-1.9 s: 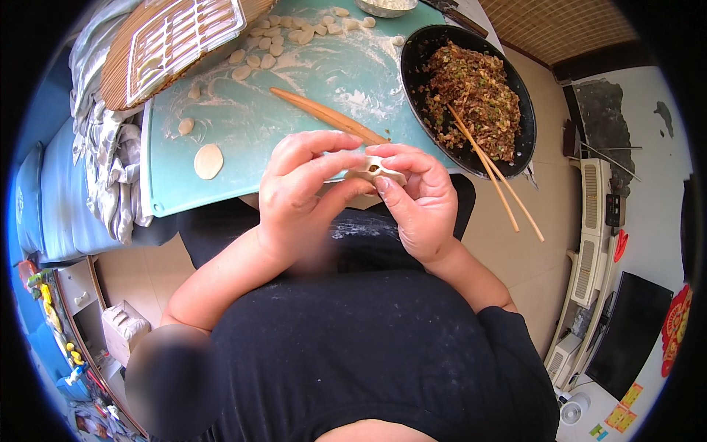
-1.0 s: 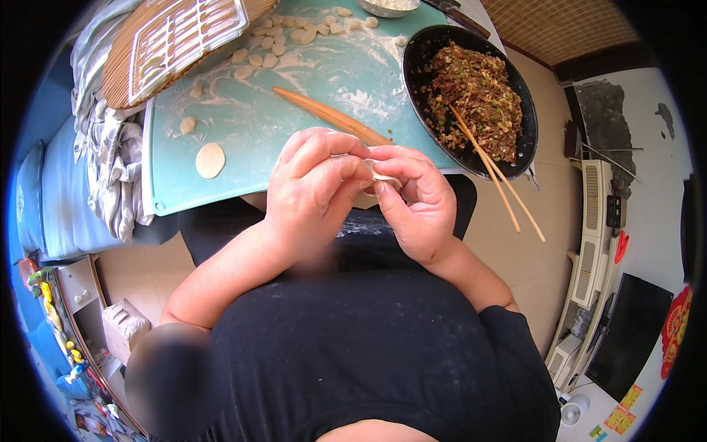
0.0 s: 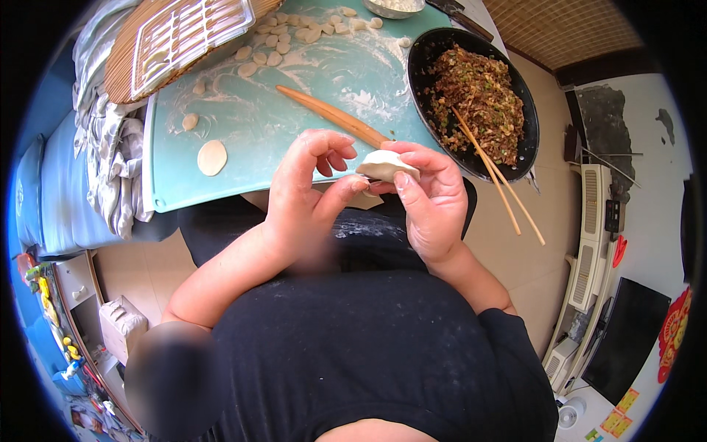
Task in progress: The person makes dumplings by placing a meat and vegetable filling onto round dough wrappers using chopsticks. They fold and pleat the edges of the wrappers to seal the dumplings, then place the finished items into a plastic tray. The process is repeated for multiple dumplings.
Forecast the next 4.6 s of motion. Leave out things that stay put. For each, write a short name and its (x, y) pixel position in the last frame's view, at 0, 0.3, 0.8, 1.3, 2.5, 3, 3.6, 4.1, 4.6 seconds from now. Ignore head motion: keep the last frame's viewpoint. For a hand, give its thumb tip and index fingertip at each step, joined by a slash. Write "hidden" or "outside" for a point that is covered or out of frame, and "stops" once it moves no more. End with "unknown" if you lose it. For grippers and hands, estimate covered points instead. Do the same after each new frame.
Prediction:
white dumpling: (387, 167) (387, 165) (375, 174) (363, 171) (193, 46) (186, 49) hidden hidden hidden
round dumpling wrapper: (212, 158) (212, 158) (212, 158) (212, 158) (212, 158) (212, 158) (214, 156) (285, 115) (354, 136)
pair of wooden chopsticks: (495, 172) (495, 172) (495, 172) (495, 172) (495, 172) (495, 172) (495, 172) (506, 172) (518, 116)
left hand: (359, 176)/(350, 161) (359, 178)/(350, 164) (362, 187)/(371, 151) (362, 190)/(365, 145) (195, 46)/(191, 36) (188, 113)/(184, 110) (208, 149)/(202, 149) (262, 99)/(275, 89) (321, 108)/(356, 108)
right hand: (398, 180)/(404, 156) (397, 179)/(405, 154) (382, 198)/(406, 174) (379, 185)/(393, 187) (390, 183)/(394, 178) (410, 181)/(411, 179) (471, 199)/(472, 205) (510, 185)/(525, 179) (498, 100)/(491, 107)

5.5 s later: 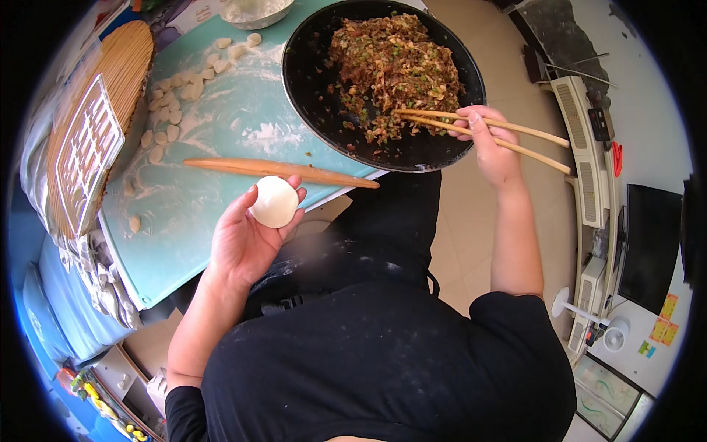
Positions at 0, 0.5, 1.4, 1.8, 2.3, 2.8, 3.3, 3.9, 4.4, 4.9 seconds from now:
round dumpling wrapper: (274, 201) (280, 200) (284, 202) (294, 199) (320, 189) (328, 164) (312, 167) (315, 169) (328, 171) (301, 171)
pair of wooden chopsticks: (486, 131) (482, 144) (488, 144) (469, 140) (470, 150) (459, 163) (396, 230) (444, 133) (460, 182) (413, 236)
left hand: (253, 184)/(280, 177) (261, 183)/(287, 177) (266, 184)/(289, 180) (274, 180)/(300, 176) (304, 168)/(333, 167) (301, 147)/(330, 140) (282, 155)/(317, 144) (291, 153)/(322, 146) (301, 154)/(336, 150) (266, 159)/(306, 147)
right hand: (470, 115)/(458, 112) (466, 126)/(456, 125) (472, 123)/(458, 125) (458, 123)/(444, 122) (457, 136)/(441, 133) (475, 152)/(449, 146) (411, 231)/(403, 218) (427, 118)/(417, 117) (475, 171)/(456, 166) (461, 240)/(441, 217)

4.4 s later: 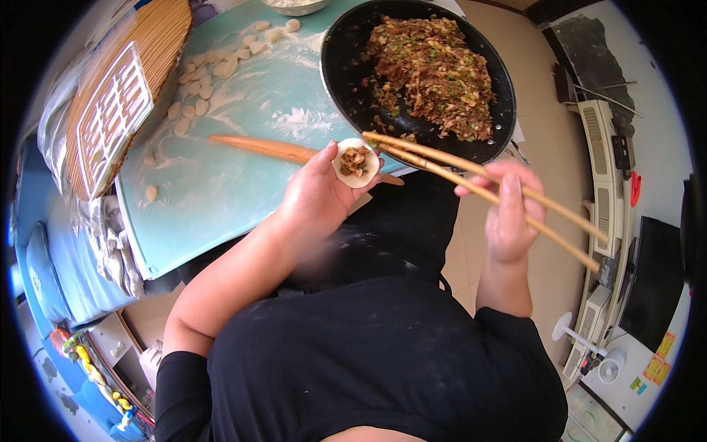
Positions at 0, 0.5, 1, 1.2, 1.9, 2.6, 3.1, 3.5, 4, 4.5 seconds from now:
round dumpling wrapper: (355, 162) (329, 159) (305, 154) (297, 160) (297, 185) (285, 186) (271, 172) (270, 168) (280, 180) (295, 189)
pair of wooden chopsticks: (488, 186) (451, 223) (362, 275) (438, 208) (433, 158) (411, 167) (389, 232) (325, 293) (508, 163) (472, 148)
left hand: (330, 142)/(365, 143) (296, 142)/(337, 135) (267, 138)/(317, 125) (257, 140)/(306, 128) (257, 161)/(313, 154) (247, 165)/(294, 154) (231, 160)/(270, 142) (227, 156)/(279, 137) (253, 164)/(285, 153) (273, 172)/(304, 167)
right hand: (502, 178)/(483, 171) (483, 242)/(466, 217) (399, 297)/(402, 267) (520, 248)/(487, 222) (503, 123)/(467, 135) (479, 126)/(443, 140) (444, 271)/(424, 225) (364, 307)/(363, 278) (513, 146)/(497, 137) (497, 159)/(485, 181)

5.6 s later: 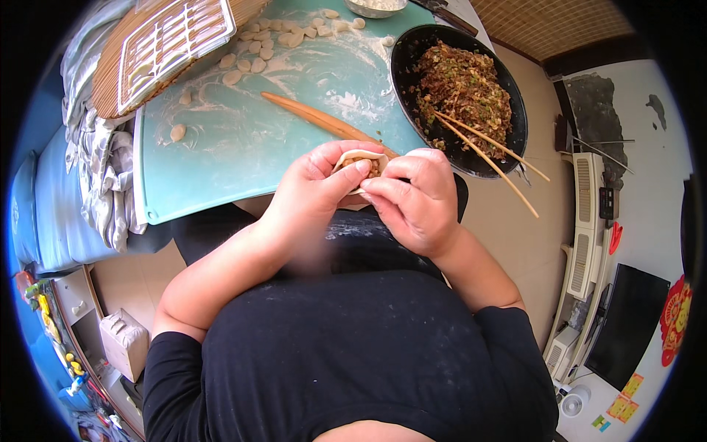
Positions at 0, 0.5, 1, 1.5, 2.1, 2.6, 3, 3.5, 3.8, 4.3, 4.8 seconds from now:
round dumpling wrapper: (362, 168) (360, 183) (355, 190) (353, 185) (360, 183) (355, 173) (355, 174) (353, 175) (347, 167) (347, 169) (347, 176)
left hand: (364, 163)/(378, 152) (377, 200)/(381, 155) (378, 205)/(382, 150) (366, 203)/(369, 163) (365, 207)/(370, 155) (358, 198)/(359, 149) (359, 190)/(363, 151) (360, 194)/(363, 150) (351, 185)/(351, 144) (362, 186)/(355, 145) (361, 191)/(353, 150)
right hand: (374, 192)/(374, 184) (382, 193)/(389, 181) (382, 195)/(381, 179) (384, 187)/(381, 175) (396, 193)/(393, 179) (383, 196)/(389, 181) (380, 189)/(388, 179) (389, 174)/(389, 164) (375, 182)/(386, 168) (369, 184)/(385, 151) (363, 183)/(364, 155)

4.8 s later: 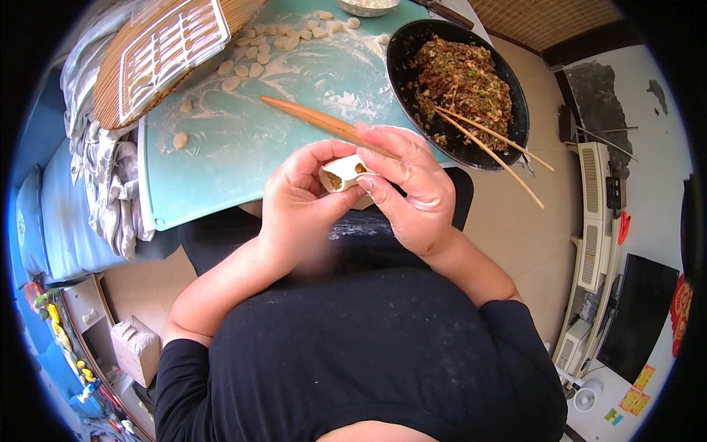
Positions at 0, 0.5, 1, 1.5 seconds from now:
round dumpling wrapper: (346, 173) (348, 176) (346, 184) (360, 170)
left hand: (360, 188)/(351, 148) (367, 191)/(360, 155) (365, 197)/(360, 160) (364, 192)/(360, 150)
right hand: (362, 180)/(360, 152) (367, 177)/(364, 156) (369, 181)/(364, 168) (378, 173)/(376, 159)

